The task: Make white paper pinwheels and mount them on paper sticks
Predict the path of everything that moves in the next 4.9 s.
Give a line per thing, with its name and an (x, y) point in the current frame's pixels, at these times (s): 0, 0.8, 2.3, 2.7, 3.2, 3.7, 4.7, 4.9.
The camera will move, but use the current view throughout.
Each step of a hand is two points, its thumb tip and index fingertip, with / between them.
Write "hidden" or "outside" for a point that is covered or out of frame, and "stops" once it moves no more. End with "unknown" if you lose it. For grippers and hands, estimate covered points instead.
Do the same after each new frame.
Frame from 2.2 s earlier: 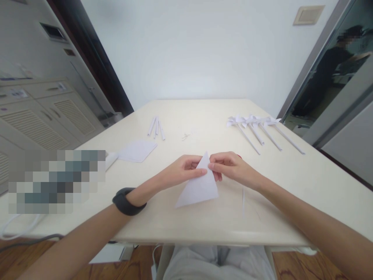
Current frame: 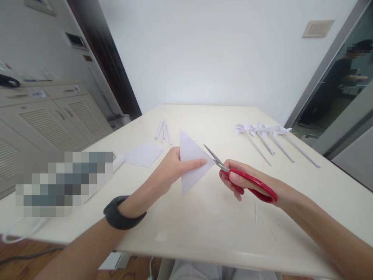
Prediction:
white paper sheet: (193, 161) (193, 164) (193, 165) (192, 163) (192, 163) (192, 163) (193, 166) (198, 172)
left hand: (206, 161)/(204, 158) (207, 164)/(206, 160) (206, 164)/(205, 160) (204, 160)/(207, 156) (205, 158)/(205, 156) (205, 160)/(206, 155) (207, 162)/(208, 159) (215, 171)/(212, 170)
right hand: (229, 175)/(234, 183) (225, 176)/(232, 183) (223, 179)/(230, 193) (221, 178)/(231, 188) (223, 175)/(235, 188) (222, 179)/(238, 190) (222, 173)/(236, 198) (227, 165)/(237, 188)

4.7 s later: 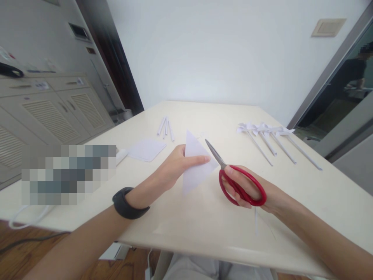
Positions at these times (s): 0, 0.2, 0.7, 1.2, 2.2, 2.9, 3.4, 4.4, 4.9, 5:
white paper sheet: (196, 163) (201, 169) (211, 185) (213, 188) (209, 179) (208, 181) (208, 182) (212, 188) stops
red-handled scissors: (229, 172) (234, 164) (231, 167) (233, 166) (231, 174) stops
left hand: (211, 159)/(211, 156) (218, 168)/(216, 167) (226, 189)/(218, 191) (219, 168)/(210, 178) (209, 154)/(205, 166) (210, 156)/(202, 168) (209, 155)/(202, 169) (212, 159)/(205, 174) stops
right hand: (225, 170)/(239, 196) (231, 163)/(240, 185) (222, 176)/(230, 169) (224, 176)/(232, 170) (227, 177)/(231, 195) (222, 183)/(231, 197) (224, 180)/(232, 203) (221, 179)/(233, 194) (222, 177)/(230, 201) (223, 177)/(229, 201)

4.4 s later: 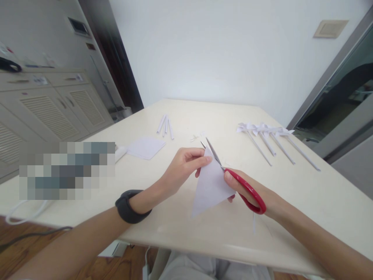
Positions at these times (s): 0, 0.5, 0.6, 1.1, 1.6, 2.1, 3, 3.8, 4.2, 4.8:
white paper sheet: (210, 186) (211, 185) (210, 185) (210, 186) (210, 184) (211, 183) (219, 181) (206, 166) (203, 167) (204, 170)
red-handled scissors: (231, 173) (230, 173) (230, 174) (230, 174) (229, 174) (236, 162) (241, 159) (236, 173) stops
left hand: (212, 157)/(204, 172) (212, 158)/(205, 173) (212, 158)/(204, 172) (212, 158)/(206, 171) (210, 152)/(201, 171) (209, 151)/(200, 170) (223, 171)/(220, 166) (214, 158)/(216, 155) stops
right hand: (220, 177)/(231, 193) (221, 175)/(229, 199) (222, 175)/(228, 199) (221, 177)/(230, 201) (221, 179)/(230, 202) (231, 160)/(231, 180) (228, 166)/(233, 172) (230, 177)/(236, 194) (228, 177)/(238, 195) (227, 177)/(242, 197)

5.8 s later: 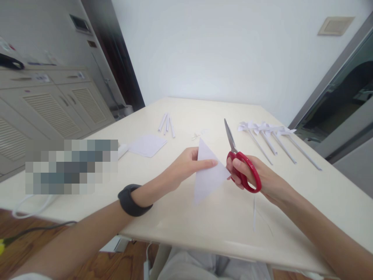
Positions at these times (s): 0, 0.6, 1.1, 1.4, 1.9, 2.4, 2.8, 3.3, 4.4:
white paper sheet: (208, 172) (225, 153) (227, 153) (229, 158) (202, 210) (206, 212) (210, 209) (206, 211) (207, 191)
red-handled scissors: (238, 159) (256, 143) (260, 142) (257, 142) (247, 151) (237, 163) (237, 164) (235, 164) (230, 171)
left hand: (219, 161)/(220, 160) (223, 183)/(219, 194) (202, 152)/(209, 156) (214, 175)/(222, 178) (220, 178)/(219, 177) (227, 182)/(219, 177) (229, 182)/(221, 180) (228, 181)/(218, 180) (214, 155)/(211, 161)
right hand: (231, 162)/(235, 177) (242, 158)/(246, 158) (246, 156)/(253, 157) (244, 157)/(250, 158) (238, 163)/(240, 168) (228, 175)/(229, 179) (227, 177)/(231, 180) (228, 174)/(231, 178) (223, 173)/(231, 191)

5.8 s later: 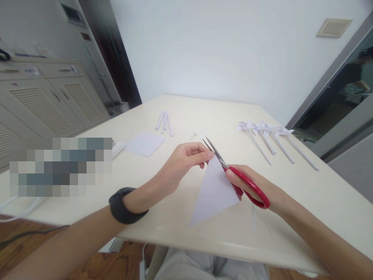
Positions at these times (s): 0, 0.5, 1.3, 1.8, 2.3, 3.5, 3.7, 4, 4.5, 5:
white paper sheet: (214, 194) (214, 194) (214, 195) (214, 193) (230, 176) (236, 169) (235, 167) (236, 168) (236, 173) (234, 178)
red-handled scissors: (232, 172) (232, 172) (230, 172) (234, 168) (252, 152) (261, 148) (260, 150) (263, 148) (263, 148) (257, 154)
left hand: (215, 154)/(211, 163) (216, 154)/(212, 163) (215, 155)/(212, 164) (217, 156)/(214, 162) (224, 176)/(219, 175) (229, 169)/(222, 171) (229, 169)/(222, 170) (229, 168)/(222, 169) (229, 173)/(221, 173) (228, 176)/(222, 176)
right hand: (222, 176)/(240, 193) (221, 178)/(237, 192) (220, 177)/(239, 195) (223, 175)/(234, 183) (239, 161)/(251, 167) (247, 154)/(256, 170) (249, 161)/(252, 170) (250, 157)/(253, 166) (253, 170)/(253, 171) (247, 177)/(252, 177)

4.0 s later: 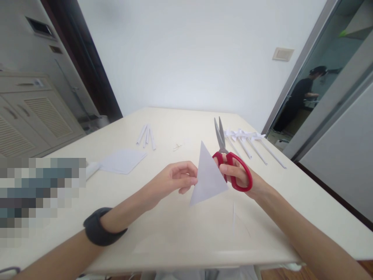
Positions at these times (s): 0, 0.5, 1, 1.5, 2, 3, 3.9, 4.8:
white paper sheet: (207, 178) (208, 183) (206, 188) (206, 171) (198, 168) (193, 169) (199, 179) (195, 177)
red-handled scissors: (227, 158) (227, 159) (223, 163) (219, 162) (224, 156) (220, 170) hidden hidden
left hand: (201, 179)/(196, 181) (202, 183)/(196, 185) (201, 187)/(197, 187) (204, 193)/(206, 164) (191, 169)/(197, 159) (194, 172)/(194, 159) (203, 180)/(201, 172) (199, 175)/(206, 172)
right hand: (217, 168)/(221, 175) (219, 178)/(222, 179) (216, 185)/(221, 185) (211, 172)/(214, 175) (215, 167)/(218, 169) (217, 173)/(222, 174) (202, 178)/(200, 175) (210, 178)/(193, 169)

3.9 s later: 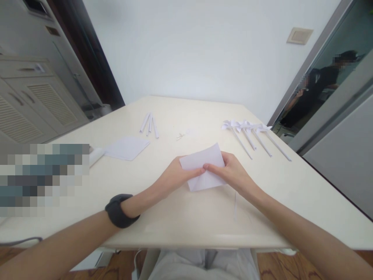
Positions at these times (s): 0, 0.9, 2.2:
left hand: (207, 167)/(205, 160) (204, 162)/(210, 159) (210, 175)/(208, 168)
right hand: (207, 166)/(204, 163) (215, 166)/(198, 156) (203, 177)/(205, 166)

